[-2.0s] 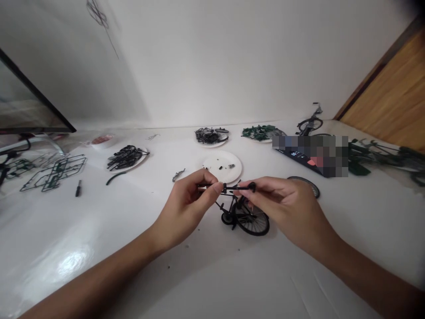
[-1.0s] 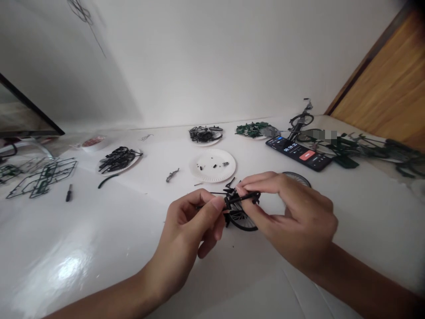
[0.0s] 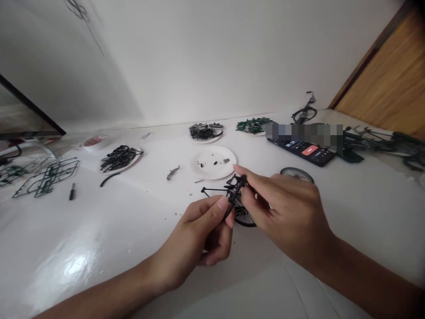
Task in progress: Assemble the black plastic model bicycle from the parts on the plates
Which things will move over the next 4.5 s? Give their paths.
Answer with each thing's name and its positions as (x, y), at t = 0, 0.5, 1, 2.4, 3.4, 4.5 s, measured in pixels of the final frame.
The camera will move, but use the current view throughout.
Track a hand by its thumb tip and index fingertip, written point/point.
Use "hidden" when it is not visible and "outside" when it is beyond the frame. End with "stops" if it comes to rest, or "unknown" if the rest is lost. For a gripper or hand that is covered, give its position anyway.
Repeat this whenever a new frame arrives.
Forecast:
black model bicycle front fork: (230, 202) (225, 195) (214, 180) (220, 190) (221, 204) (224, 203)
black curved model mudguard: (239, 186) (238, 178) (245, 171) (230, 201) (228, 197) (231, 206)
left hand: (229, 195)/(231, 225) (224, 188)/(225, 215) (211, 175)/(214, 198) (219, 183)/(225, 176) (219, 201)/(233, 181) (215, 186)/(215, 192)
right hand: (247, 185)/(235, 168) (241, 182)/(241, 198) (244, 170)/(236, 176) (232, 200)/(235, 200) (238, 196)/(236, 202) (242, 199)/(234, 204)

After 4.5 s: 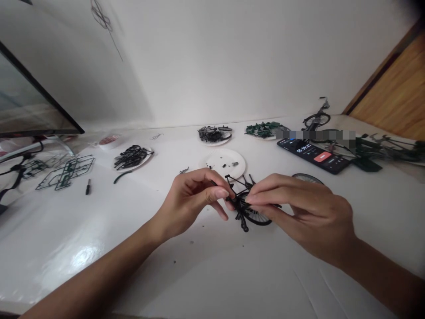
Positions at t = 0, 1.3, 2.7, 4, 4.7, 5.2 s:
black model bicycle front fork: (238, 206) (243, 209) (207, 178) (212, 180) (203, 188) (205, 204)
black curved model mudguard: (244, 209) (245, 206) (213, 178) (201, 199) (201, 196) (207, 209)
left hand: (230, 189)/(230, 195) (237, 194)/(243, 206) (205, 174)/(206, 177) (217, 202)/(210, 199) (200, 185)/(203, 174) (201, 205)/(201, 202)
right hand: (256, 203)/(249, 208) (244, 201)/(249, 225) (209, 181)/(204, 177) (214, 184)/(213, 197) (206, 193)/(208, 206) (206, 204)/(205, 205)

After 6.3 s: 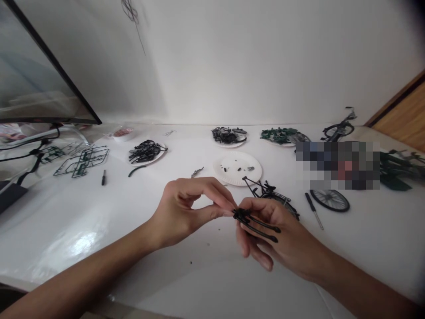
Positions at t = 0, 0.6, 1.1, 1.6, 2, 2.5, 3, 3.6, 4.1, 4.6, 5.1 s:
black model bicycle front fork: (246, 219) (244, 225) (234, 220) (234, 215) (234, 214) (231, 215) (231, 198) (241, 211) (241, 205) (236, 211) (241, 213)
black curved model mudguard: (244, 215) (243, 220) (234, 217) (233, 213) (233, 213) (238, 214) (234, 190) (243, 200) hidden hidden hidden
left hand: (233, 213)/(237, 214) (232, 215)/(233, 220) (229, 207)/(231, 200) (226, 203)/(224, 198) (230, 211)/(227, 200) (227, 208)/(225, 197) (226, 199)/(223, 191) (228, 201)/(237, 195) (209, 199)/(217, 197) (214, 201)/(212, 206) (208, 198)/(219, 200)
right hand: (236, 212)/(240, 230) (242, 219)/(248, 232) (238, 213)/(237, 222) (242, 211)/(243, 216) (241, 211)/(240, 214) (233, 246)/(236, 212) (234, 222)/(243, 206) (234, 218)/(247, 223) (242, 204)/(242, 222) (236, 214)/(240, 232) (237, 217)/(262, 250)

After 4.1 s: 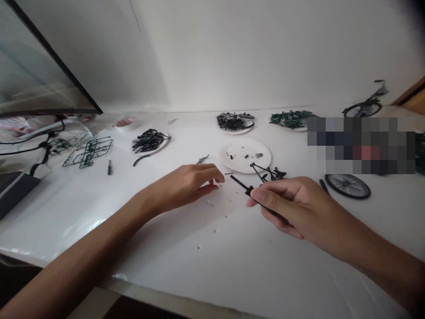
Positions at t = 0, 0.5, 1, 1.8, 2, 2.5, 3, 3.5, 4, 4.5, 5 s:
black model bicycle front fork: (251, 191) (246, 197) (251, 199) (244, 198) (236, 210) (228, 221) (222, 216) (222, 216) (222, 216) (225, 221) (229, 211)
black curved model mudguard: hidden hidden hidden hidden (239, 204) (231, 215) (222, 211) (222, 211) (222, 211) (230, 207) (236, 203)
tiny silver screw: hidden hidden hidden (232, 189) (230, 188) (233, 194) (236, 200) (238, 197) (241, 194) (250, 190) (253, 191)
left hand: (216, 187)/(224, 184) (220, 189)/(218, 193) (214, 184)/(227, 187) (229, 185)/(227, 181) (230, 185)/(236, 185) (237, 202)/(242, 191) (235, 196)/(234, 183) (246, 197)/(231, 168) (233, 185)/(232, 165) (223, 225)/(234, 220) (207, 206)/(237, 204)
right hand: (252, 190)/(251, 210) (245, 200)/(249, 219) (246, 204)/(273, 237) (238, 204)/(264, 228) (241, 215)/(245, 222) (235, 225)/(239, 225) (237, 217)/(241, 213) (245, 196)/(246, 199) (246, 196)/(268, 200) (254, 191)/(272, 198) (259, 189)/(275, 196)

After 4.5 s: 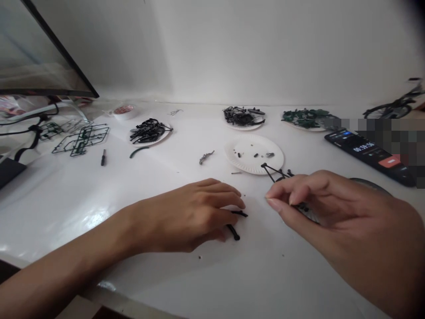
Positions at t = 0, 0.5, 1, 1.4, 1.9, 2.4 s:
black model bicycle front fork: (232, 230) (238, 219) (239, 202) (253, 201) (251, 195) (246, 199)
black curved model mudguard: (239, 213) (245, 209) (241, 188) (257, 201) (252, 202) (243, 203)
tiny silver screw: (266, 197) (271, 198) (268, 201) (265, 208) (259, 200) (256, 200)
left hand: (231, 235)/(243, 229) (212, 210)/(247, 210) (236, 203)/(240, 201) (262, 212)/(253, 203) (266, 233)/(251, 204) (253, 219)/(257, 207)
right hand: (272, 198)/(297, 210) (279, 197)/(303, 208) (276, 203)/(302, 211) (283, 212)/(306, 235) (271, 204)/(287, 219) (271, 205)/(288, 222)

